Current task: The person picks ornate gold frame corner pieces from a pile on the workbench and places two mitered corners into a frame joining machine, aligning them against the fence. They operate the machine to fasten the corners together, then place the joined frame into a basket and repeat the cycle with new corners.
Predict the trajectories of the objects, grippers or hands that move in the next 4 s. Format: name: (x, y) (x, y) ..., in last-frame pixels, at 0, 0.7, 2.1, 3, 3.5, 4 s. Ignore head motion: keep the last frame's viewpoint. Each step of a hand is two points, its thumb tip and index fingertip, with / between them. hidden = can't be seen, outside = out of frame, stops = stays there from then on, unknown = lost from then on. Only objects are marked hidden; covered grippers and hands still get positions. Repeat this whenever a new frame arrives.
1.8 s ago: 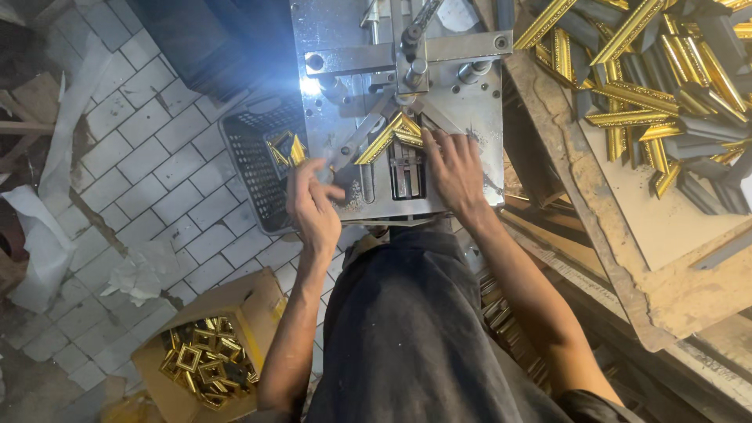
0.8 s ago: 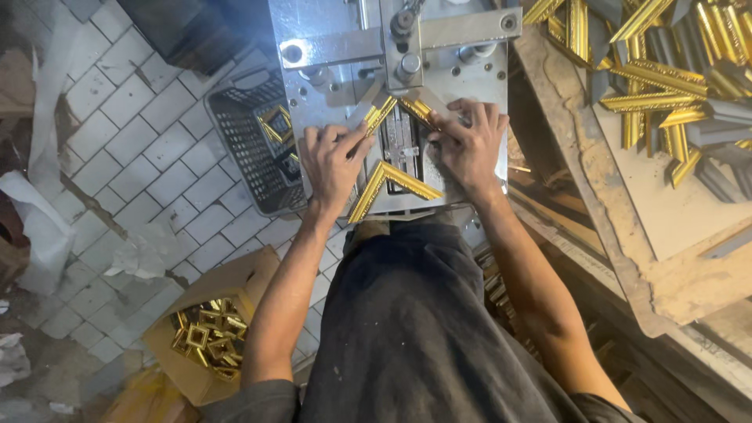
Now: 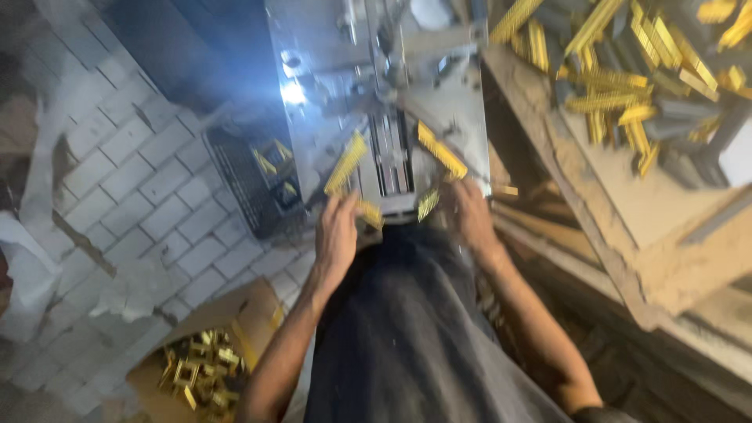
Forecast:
gold V-shaped frame corner: (345, 182) (362, 156) (413, 147) hidden hidden (276, 154)
gold mitered molding strip: (441, 150) (405, 131) (376, 179) hidden hidden hidden
gold mitered molding strip: (429, 204) (408, 177) (364, 134) hidden hidden hidden
left hand: (354, 211)/(359, 187) (354, 171)/(365, 159) (353, 171)/(365, 157) (262, 234)/(233, 212) (282, 215)/(266, 212) (369, 184)/(367, 168)
right hand: (438, 197)/(439, 184) (422, 167)/(414, 150) (424, 162)/(415, 146) (544, 116)/(568, 88) (634, 121)/(647, 115) (425, 191)/(427, 174)

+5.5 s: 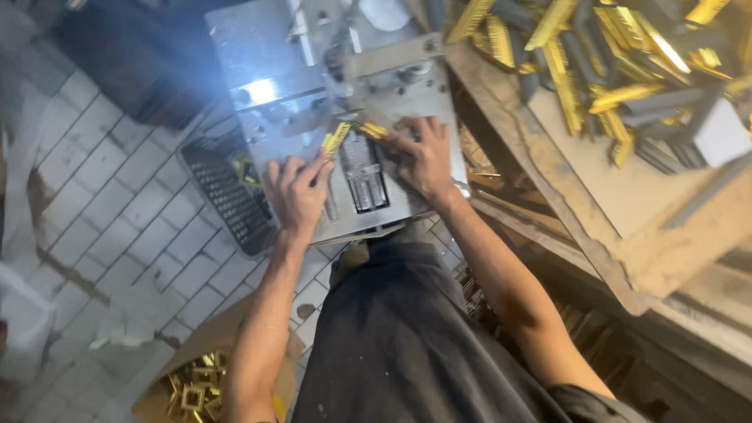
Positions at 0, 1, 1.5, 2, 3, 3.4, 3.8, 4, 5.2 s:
gold mitered molding strip: (335, 141) (337, 158) (337, 159) (342, 157) (339, 201) (339, 205) (339, 205) (339, 200) (348, 230)
gold mitered molding strip: (374, 130) (383, 154) (384, 154) (385, 145) (371, 188) (380, 197) (380, 197) (363, 196) (380, 231)
left hand: (331, 167)/(324, 153) (316, 178)/(299, 158) (315, 175)/(301, 158) (359, 195)/(363, 163) (323, 177)/(327, 164) (330, 167)/(329, 151) (334, 184)/(325, 163) (352, 210)/(335, 186) (351, 236)/(356, 216)
right hand: (393, 155)/(383, 140) (487, 49)/(500, 7) (532, 20)/outside (410, 175)/(412, 163) (387, 183)/(374, 165) (416, 197)/(413, 171) (388, 213)/(393, 182) (369, 215)/(371, 191) (389, 242)/(380, 213)

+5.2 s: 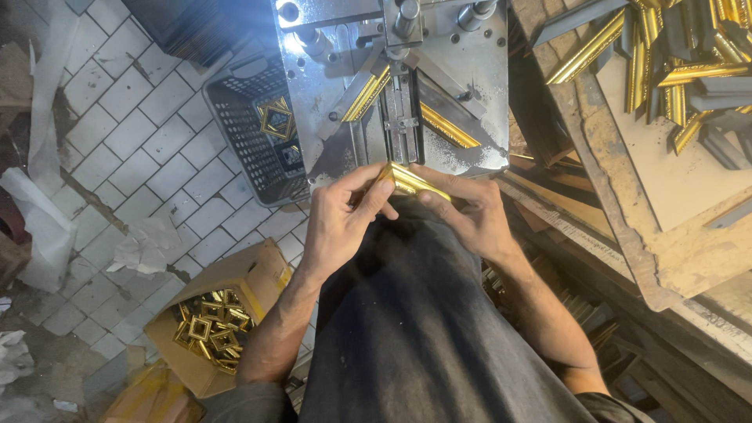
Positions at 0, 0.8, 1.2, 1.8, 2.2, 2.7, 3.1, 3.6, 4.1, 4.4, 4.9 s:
gold mitered molding strip: (384, 179) (393, 224) (408, 247) (591, 250) (682, 252) stops
gold mitered molding strip: (419, 183) (424, 220) (434, 246) (675, 218) stops
gold mitered molding strip: (449, 127) (449, 127) (449, 127) (449, 127) (447, 130) (421, 88) (419, 87) (418, 84) (410, 79) (412, 80) (417, 82)
left hand: (388, 185)/(393, 166) (395, 204)/(397, 195) (407, 224)/(409, 221) (369, 126)/(358, 102) (369, 118)/(363, 96) (371, 115)/(365, 95) (372, 115)/(367, 98) (389, 97)/(369, 68) (393, 72)/(382, 49) stops
right hand: (423, 199)/(418, 168) (427, 219)/(429, 192) (428, 220)/(428, 210) (698, 239)/(705, 238) (474, 171)/(473, 143) (439, 112)/(429, 95) (431, 114)/(427, 94) (420, 91)/(432, 56) (400, 75)/(409, 61) stops

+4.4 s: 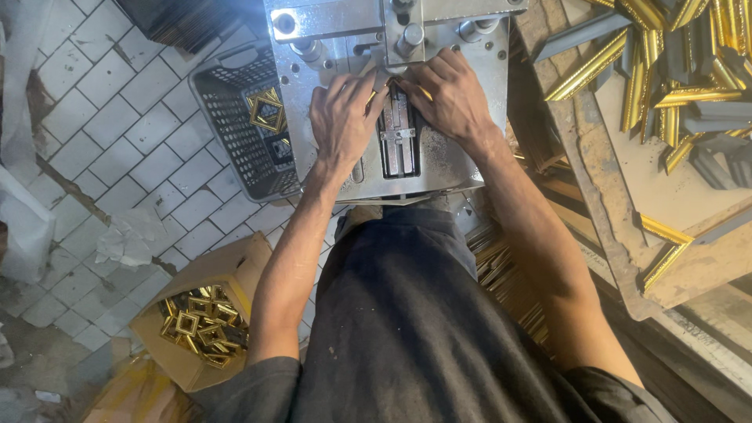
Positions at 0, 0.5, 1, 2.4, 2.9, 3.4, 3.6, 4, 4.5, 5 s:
gold mitered molding strip: (371, 97) (369, 96) (372, 95) (385, 157) (369, 145) (370, 145) (378, 143) (371, 148) stops
gold mitered molding strip: (411, 87) (416, 89) (423, 94) (438, 151) (410, 136) (417, 143) stops
left hand: (393, 82)/(382, 56) (390, 81)/(381, 54) (367, 123)/(359, 106) (378, 178)/(364, 166) (368, 174)/(353, 150) (367, 182)/(358, 170) (396, 180)/(393, 166) (452, 185)/(460, 159) (387, 179)/(403, 158) (337, 146)/(338, 133)
right hand: (400, 82)/(407, 69) (399, 83)/(406, 70) (433, 124)/(434, 99) (438, 165)/(452, 147) (428, 160)/(433, 136) (667, 146)/(703, 146) (585, 101)/(603, 84) (535, 119)/(538, 95) (595, 34)/(574, 14) (465, 144)/(463, 130)

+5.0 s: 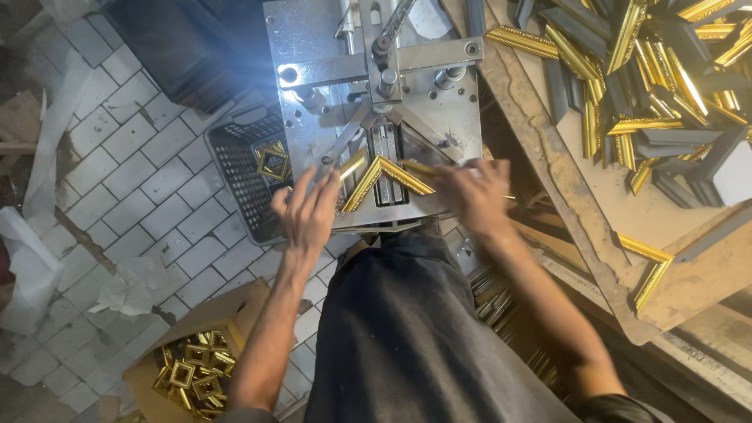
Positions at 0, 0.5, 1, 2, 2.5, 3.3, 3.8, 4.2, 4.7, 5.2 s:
gold mitered molding strip: (362, 186) (362, 186) (362, 186) (348, 206) (375, 188) (377, 195) (378, 198) (402, 142) (402, 140) (367, 193)
gold mitered molding strip: (407, 177) (407, 177) (407, 177) (344, 164) (365, 145) (385, 150) (397, 154) (398, 189) (402, 183) (354, 231)
gold mitered molding strip: (351, 166) (365, 138) (365, 142) (427, 151) (408, 142) (420, 160) (428, 171) (366, 191) (371, 189) (311, 222)
gold mitered molding strip: (421, 169) (413, 143) (404, 139) (429, 196) (407, 185) (407, 200) (408, 208) (360, 146) (363, 146) (324, 179)
left hand: (334, 186)/(336, 174) (361, 157)/(355, 139) (360, 163)/(354, 149) (346, 228)/(358, 203) (353, 181)/(365, 162) unknown
right hand: (449, 180)/(446, 168) (441, 170)/(436, 158) (424, 157)/(419, 145) (452, 203)/(437, 183) (427, 175)/(418, 159) unknown

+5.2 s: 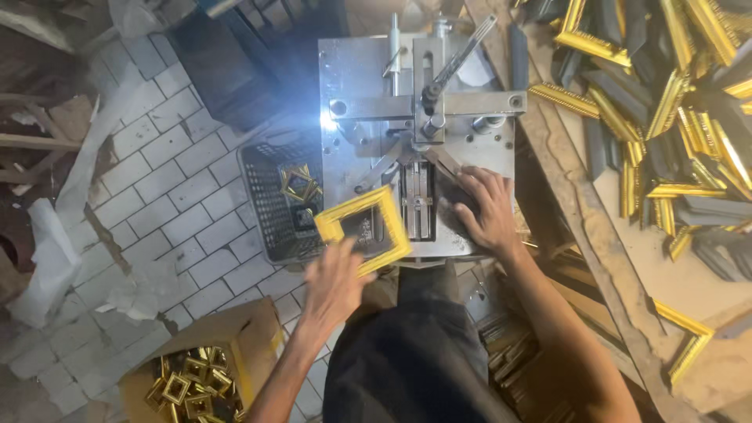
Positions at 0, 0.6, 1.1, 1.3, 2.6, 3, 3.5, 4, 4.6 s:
gold mitered molding strip: hidden hidden hidden hidden (389, 205) (402, 174) stops
gold mitered molding strip: hidden hidden hidden hidden hidden (453, 212) (442, 178) stops
left hand: (366, 274)/(355, 250) (299, 217)/(273, 208) (333, 237)/(313, 228) (354, 252)/(339, 241) (381, 228)/(378, 217) (390, 195)/(392, 182) (395, 195)/(391, 181) (396, 199)/(390, 181) (395, 192)/(382, 191)
right hand: (452, 208)/(457, 176) (527, 204)/(535, 193) (595, 156)/(607, 145) (594, 175)/(610, 168) (614, 48)/(629, 41) (473, 240)/(469, 226) (447, 196)/(448, 187) (450, 193)/(458, 196) (452, 193)/(464, 200)

